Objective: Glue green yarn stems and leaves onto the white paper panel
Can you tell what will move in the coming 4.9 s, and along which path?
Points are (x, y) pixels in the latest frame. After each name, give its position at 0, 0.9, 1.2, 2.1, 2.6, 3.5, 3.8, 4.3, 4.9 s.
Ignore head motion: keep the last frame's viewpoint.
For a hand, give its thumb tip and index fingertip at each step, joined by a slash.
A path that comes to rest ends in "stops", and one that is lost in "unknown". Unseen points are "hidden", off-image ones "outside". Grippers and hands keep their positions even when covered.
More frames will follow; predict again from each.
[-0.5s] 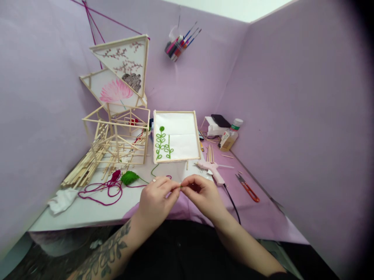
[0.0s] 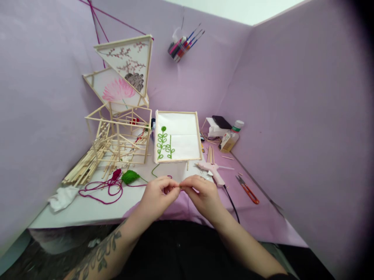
small green yarn piece: (180, 187) (171, 145) stops
left hand: (177, 187)/(180, 191) (154, 179)/(153, 166) stops
right hand: (184, 186)/(178, 188) (175, 144)/(173, 147) (174, 143)/(173, 146) (175, 144)/(171, 144) (174, 144)/(170, 146) (178, 144)/(175, 144) (176, 144)/(175, 145) (177, 142)/(176, 143) (181, 144)/(176, 145)

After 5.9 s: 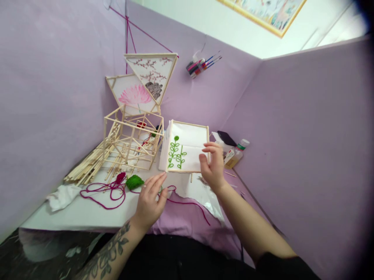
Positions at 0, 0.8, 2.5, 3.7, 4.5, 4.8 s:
small green yarn piece: hidden hidden (193, 187) hidden hidden (181, 185)
red-handled thread snips: hidden (254, 200) (226, 203) (239, 195) (247, 204) (247, 204)
wood-framed white paper panel: (188, 146) (185, 147) (194, 149) (194, 149) (195, 148) (190, 147)
left hand: (164, 188)/(167, 176) (163, 175)/(158, 176) (187, 190)/(184, 189) (160, 181)/(159, 175) (174, 173)/(175, 169) (166, 171)/(163, 166)
right hand: (203, 155)/(203, 153) (251, 205)/(249, 206) (226, 207)/(214, 207) (237, 196)/(234, 193) (183, 189)/(180, 187) (185, 187)/(182, 188)

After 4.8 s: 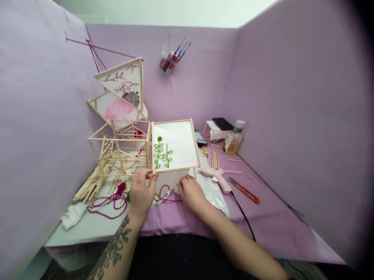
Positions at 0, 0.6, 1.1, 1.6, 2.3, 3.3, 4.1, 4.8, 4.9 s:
small green yarn piece: (177, 184) (182, 191) (177, 187) (181, 192) (178, 192) (184, 195) (183, 195) (187, 214) (187, 213)
left hand: (154, 174)/(151, 171) (184, 191)/(183, 192) (180, 188)/(175, 187) (181, 191)/(177, 189) (179, 190)/(173, 187) (184, 192)/(176, 190) (185, 196)/(175, 191) (190, 217)/(183, 200) (190, 217)/(184, 201)
right hand: (181, 185)/(180, 186) (183, 192)/(192, 191) (190, 193)/(192, 202) (186, 199)/(181, 198) (186, 201)/(183, 196) (188, 195)/(188, 199) (185, 194)/(185, 195) (187, 211)/(187, 213) (187, 211)/(188, 214)

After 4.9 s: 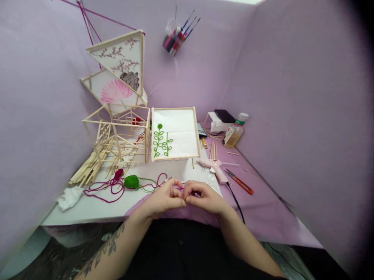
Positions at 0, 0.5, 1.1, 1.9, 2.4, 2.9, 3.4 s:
small green yarn piece: (185, 201) (185, 185) (183, 186) (178, 187) (180, 190) (181, 194) (181, 195)
pink hot glue gun: (214, 167) (214, 167) (214, 167) (211, 165) (230, 152) (190, 141) (186, 139)
left hand: (187, 204)/(182, 189) (186, 189)/(186, 182) (181, 187)/(183, 190) (175, 188)/(178, 192) (176, 191)/(180, 194) (177, 196)/(181, 199) (177, 197)/(181, 201)
right hand: (185, 198)/(185, 201) (190, 184)/(189, 189) (187, 187)/(186, 191) (212, 170)/(217, 164) (222, 160)/(223, 160) (183, 154)/(183, 152) (182, 150)/(188, 156)

